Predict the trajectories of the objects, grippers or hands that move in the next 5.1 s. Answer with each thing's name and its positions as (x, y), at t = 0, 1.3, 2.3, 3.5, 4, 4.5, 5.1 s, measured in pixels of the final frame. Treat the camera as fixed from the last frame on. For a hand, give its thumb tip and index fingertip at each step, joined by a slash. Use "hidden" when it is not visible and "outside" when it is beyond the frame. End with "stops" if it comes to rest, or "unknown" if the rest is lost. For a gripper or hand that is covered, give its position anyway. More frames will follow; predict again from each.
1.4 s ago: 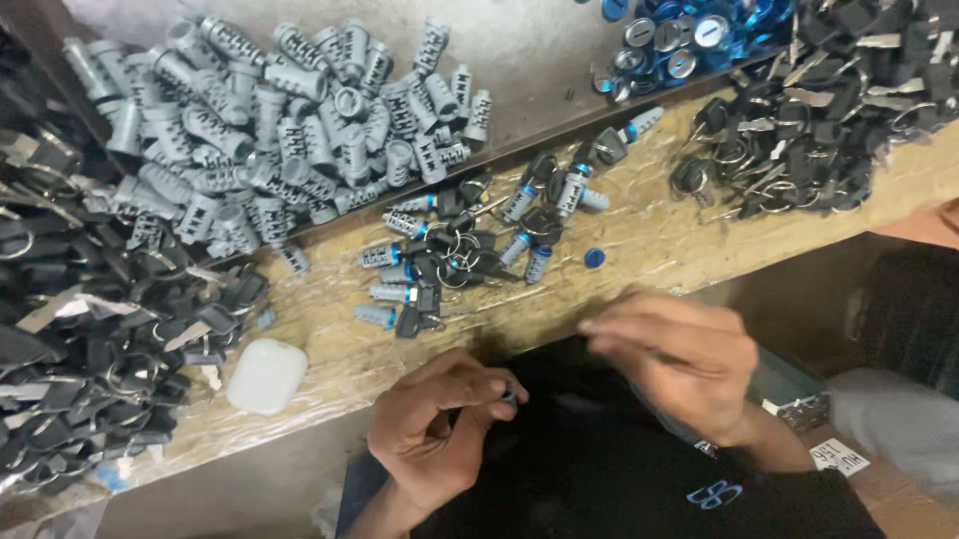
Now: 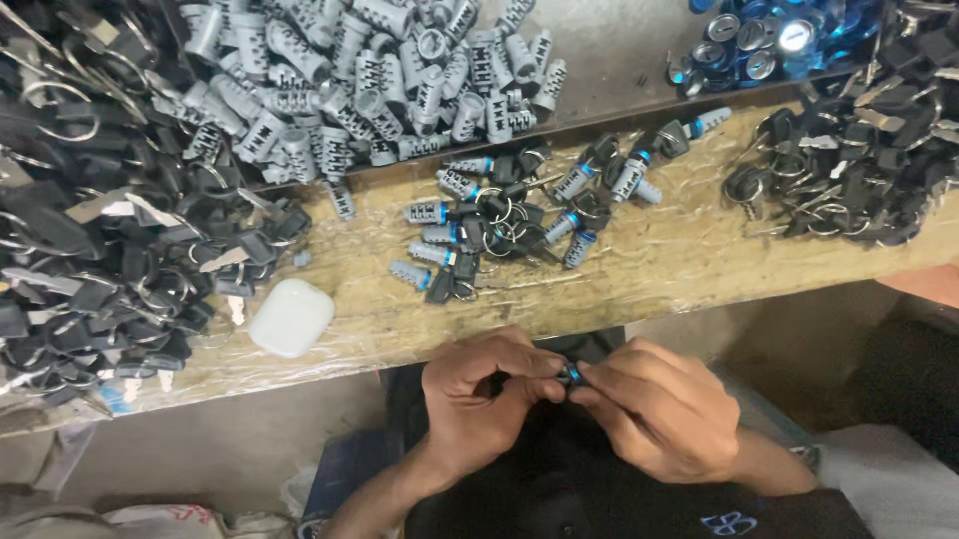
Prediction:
grey lock cylinder: (568, 379) (446, 378) (492, 333) hidden hidden hidden hidden
blue lock cap: (574, 374) (448, 371) (502, 330) hidden hidden hidden hidden
black keys on ring with lock cylinder: (448, 259) (448, 259) (533, 307) hidden hidden hidden hidden
left hand: (550, 380)/(543, 375) (461, 373)/(451, 354) (504, 338)/(505, 318) (552, 336)/(529, 317) (506, 335)/(507, 307) (536, 350)/(548, 336) (469, 293)/(464, 284)
right hand: (597, 370)/(596, 348) (502, 319)/(462, 268) (551, 341)/(567, 303) (708, 184)/(734, 121) outside (581, 318)/(577, 306) outside

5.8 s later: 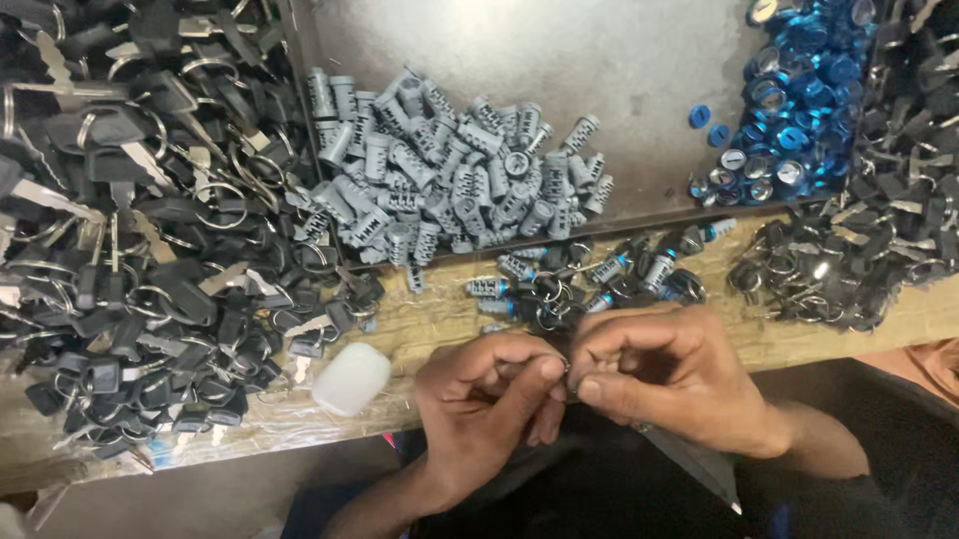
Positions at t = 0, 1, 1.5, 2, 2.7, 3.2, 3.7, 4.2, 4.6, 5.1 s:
grey lock cylinder: hidden hidden hidden hidden hidden hidden hidden (584, 378) (572, 378) (566, 392)
left hand: (544, 371)/(551, 370) (518, 351)/(522, 355) (521, 345)/(524, 348) (503, 347)/(509, 354) (520, 359)/(535, 363) (548, 381)/(557, 384) (520, 343)/(537, 350) (567, 376)/(576, 392) (553, 376)/(544, 379) (560, 396)/(562, 384)
right hand: (597, 390)/(586, 381) (438, 19)/(439, 4) unknown

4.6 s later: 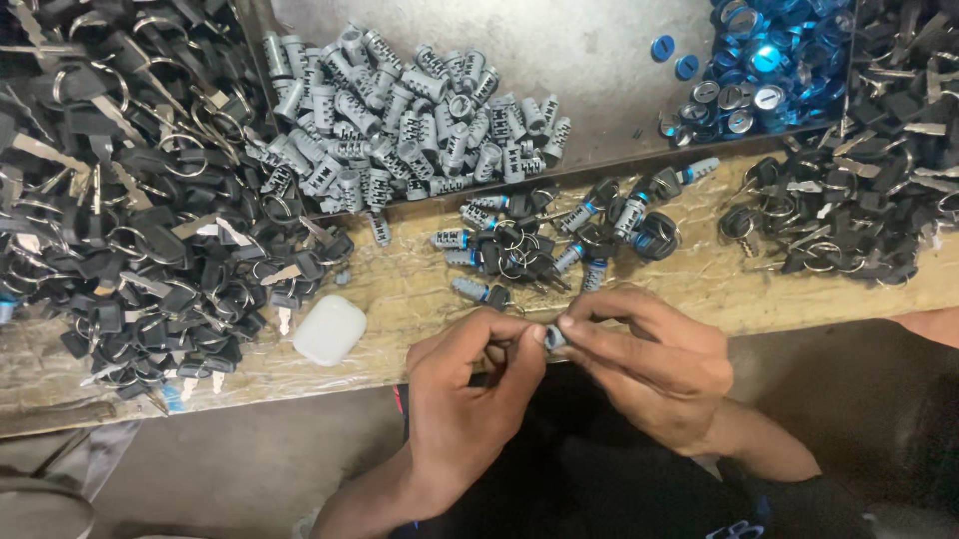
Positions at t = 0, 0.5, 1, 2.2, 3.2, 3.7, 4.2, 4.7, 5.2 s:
grey lock cylinder: (554, 337) (537, 345) (480, 327) (570, 394) (545, 369) (540, 387) (591, 359) hidden hidden
blue lock cap: (662, 48) (662, 48) (641, 54) hidden (545, 363) (546, 384) (597, 353) hidden hidden
black keys on ring with lock cylinder: hidden hidden hidden hidden (606, 308) (587, 378) (634, 320) (599, 275) hidden
left hand: (536, 335)/(526, 339) (537, 351)/(537, 339) (476, 332)/(469, 319) (590, 414)/(590, 395) (558, 374)/(562, 355) (567, 408)/(568, 400) (583, 365)/(593, 337) (632, 359)/(579, 306) (560, 367)/(555, 357)
right hand: (579, 350)/(575, 320) (521, 384)/(537, 352) (666, 51)/(681, 42) (573, 412)/(584, 391) (626, 340)/(628, 303) (581, 400)/(610, 406) (620, 358)/(642, 354) (757, 167)/(754, 155) outside

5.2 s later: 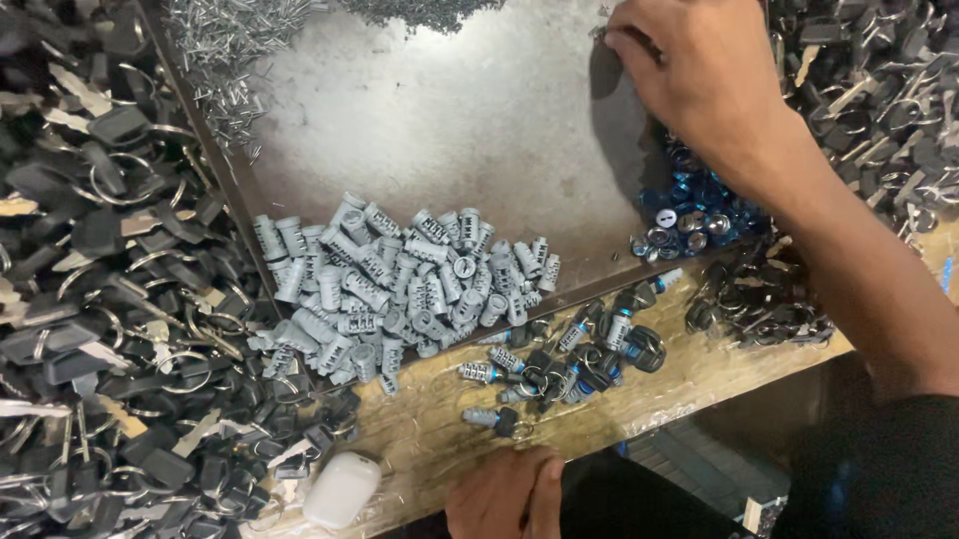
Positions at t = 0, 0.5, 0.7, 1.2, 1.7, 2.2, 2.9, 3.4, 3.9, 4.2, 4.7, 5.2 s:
left hand: (559, 457)/(552, 449) (541, 422)/(543, 424) (536, 412)/(537, 400) (552, 436)/(567, 438) (480, 446)/(488, 428) (533, 453)/(534, 449) (524, 452)/(527, 446) (488, 421)/(487, 417) (507, 420)/(506, 420) (501, 425)/(503, 425) (490, 414)/(502, 412) (510, 428)/(516, 414)
right hand: (626, 52)/(629, 41) (592, 58)/(600, 56) (602, 310)/(590, 294) (523, 330)/(511, 315) unknown

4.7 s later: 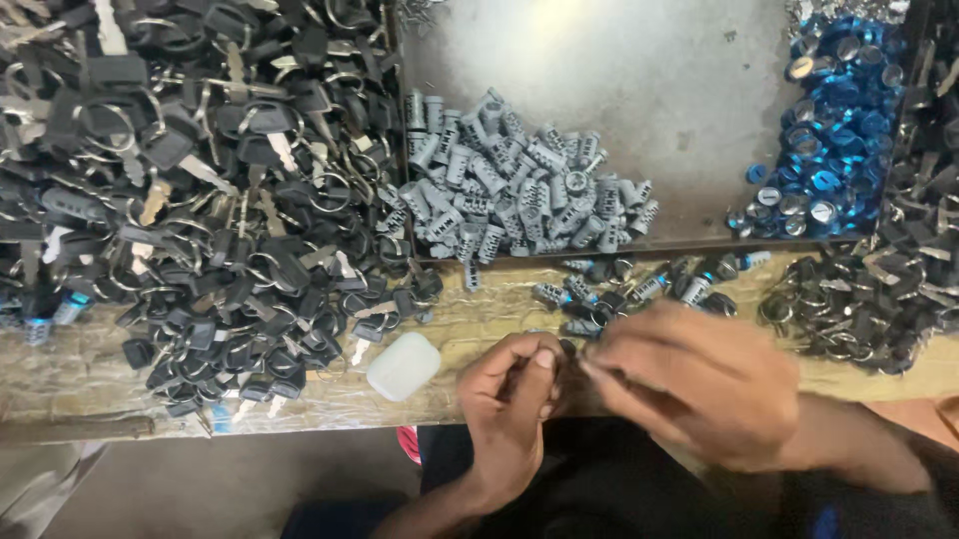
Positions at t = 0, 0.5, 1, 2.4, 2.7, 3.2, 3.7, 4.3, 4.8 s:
grey lock cylinder: hidden hidden hidden (640, 400) (630, 401) (628, 409) (613, 418) (552, 378) (595, 384)
blue lock cap: (757, 174) (757, 174) (757, 174) (757, 174) (757, 174) (757, 174) (757, 174) (757, 174) (635, 361)
left hand: (545, 360)/(556, 361) (561, 378)/(569, 368) (555, 376)/(555, 361) (619, 390)/(620, 404) (614, 395)/(609, 406) (615, 408)/(603, 415) (617, 416)/(600, 387) (549, 377)/(545, 361) (588, 387)/(588, 384)
right hand: (575, 344)/(590, 323) (603, 377)/(625, 378) (609, 409)/(601, 380) (651, 402)/(647, 370) (653, 405)/(653, 379) (648, 413)/(650, 385) (623, 401)/(645, 398) (731, 172)/(741, 157) (646, 359)/(653, 336)

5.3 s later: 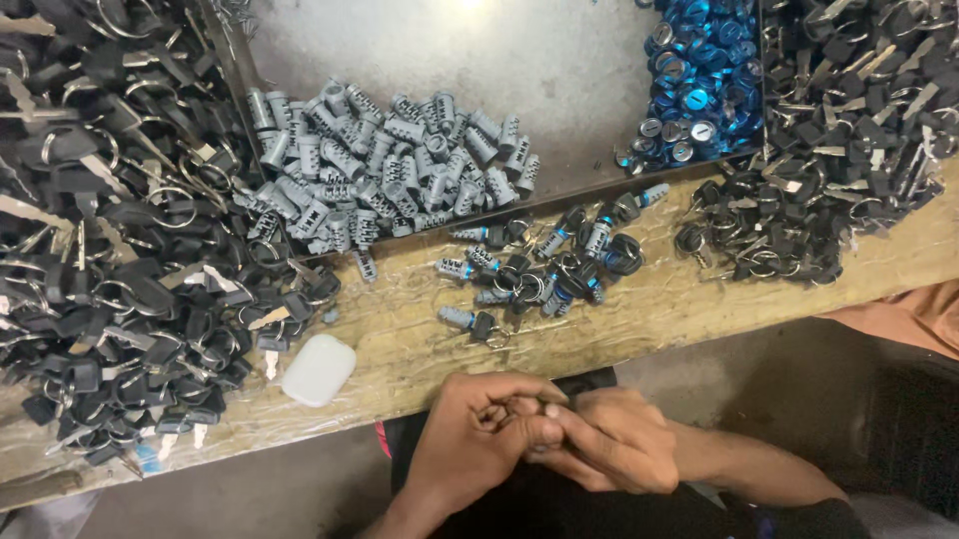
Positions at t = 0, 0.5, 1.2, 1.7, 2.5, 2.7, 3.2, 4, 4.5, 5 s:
grey lock cylinder: (489, 376) (456, 399) (500, 358) (536, 411) hidden hidden hidden hidden hidden hidden
blue lock cap: (499, 363) (460, 396) (509, 354) (543, 412) hidden hidden hidden hidden hidden hidden
black keys on ring with lock cylinder: (470, 273) (470, 273) (584, 335) (588, 341) (585, 341) (576, 343) (531, 335) hidden hidden hidden
left hand: (556, 431)/(564, 413) (475, 387)/(470, 370) (505, 360)/(510, 341) (552, 410)/(549, 382) (506, 318)/(503, 301) (517, 341)/(507, 304) (484, 325)/(470, 297) (488, 363)/(481, 354) (497, 332)/(490, 328) (546, 406)/(568, 386)
right hand: (547, 435)/(563, 407) (555, 315)/(513, 308) (580, 365)/(585, 346) (578, 416)/(584, 393) (657, 330)/(672, 295) (577, 380)/(602, 335) (624, 241)/(658, 185) (600, 18)/(602, 11) outside (565, 397)/(538, 371)

